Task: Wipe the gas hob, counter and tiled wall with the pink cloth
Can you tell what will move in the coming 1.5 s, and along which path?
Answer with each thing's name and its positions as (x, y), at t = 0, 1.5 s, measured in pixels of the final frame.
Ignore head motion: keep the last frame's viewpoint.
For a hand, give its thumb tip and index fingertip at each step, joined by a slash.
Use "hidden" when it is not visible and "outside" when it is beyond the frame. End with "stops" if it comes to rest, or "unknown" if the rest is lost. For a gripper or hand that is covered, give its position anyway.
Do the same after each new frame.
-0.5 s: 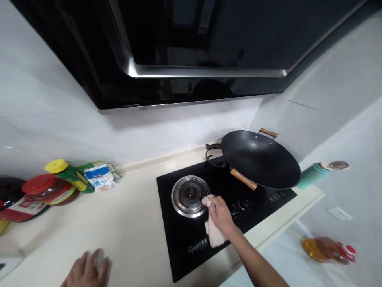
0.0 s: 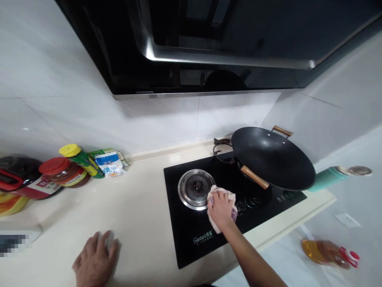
pink cloth: (221, 207) (155, 280)
right hand: (211, 202)/(211, 194) outside/(142, 283)

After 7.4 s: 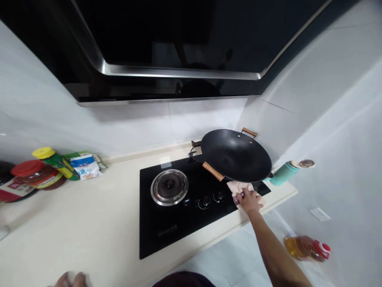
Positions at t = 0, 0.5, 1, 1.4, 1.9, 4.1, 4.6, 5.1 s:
pink cloth: (242, 192) (193, 227) (191, 197) (203, 189) (185, 171) (121, 178) (117, 242) (104, 201)
right hand: (239, 193)/(243, 189) (194, 235)/(193, 229) (194, 187)/(194, 185) (196, 193)/(206, 181) (182, 172)/(182, 166) (164, 219)/(167, 213) stops

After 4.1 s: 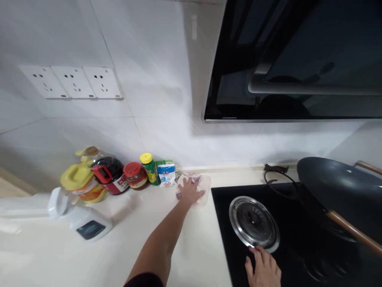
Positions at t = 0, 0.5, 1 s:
pink cloth: (194, 189) (197, 269) (182, 212)
left hand: (203, 190)/(197, 181) outside/(210, 279) (190, 217)/(187, 202)

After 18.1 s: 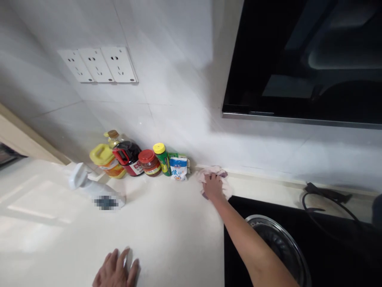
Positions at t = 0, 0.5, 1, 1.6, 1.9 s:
pink cloth: (212, 183) (193, 215) (196, 238) (187, 224) (213, 191)
right hand: (204, 183)/(206, 176) (185, 227)/(184, 210) (204, 220)/(200, 208) (183, 231)/(183, 220) (212, 190)/(212, 186)

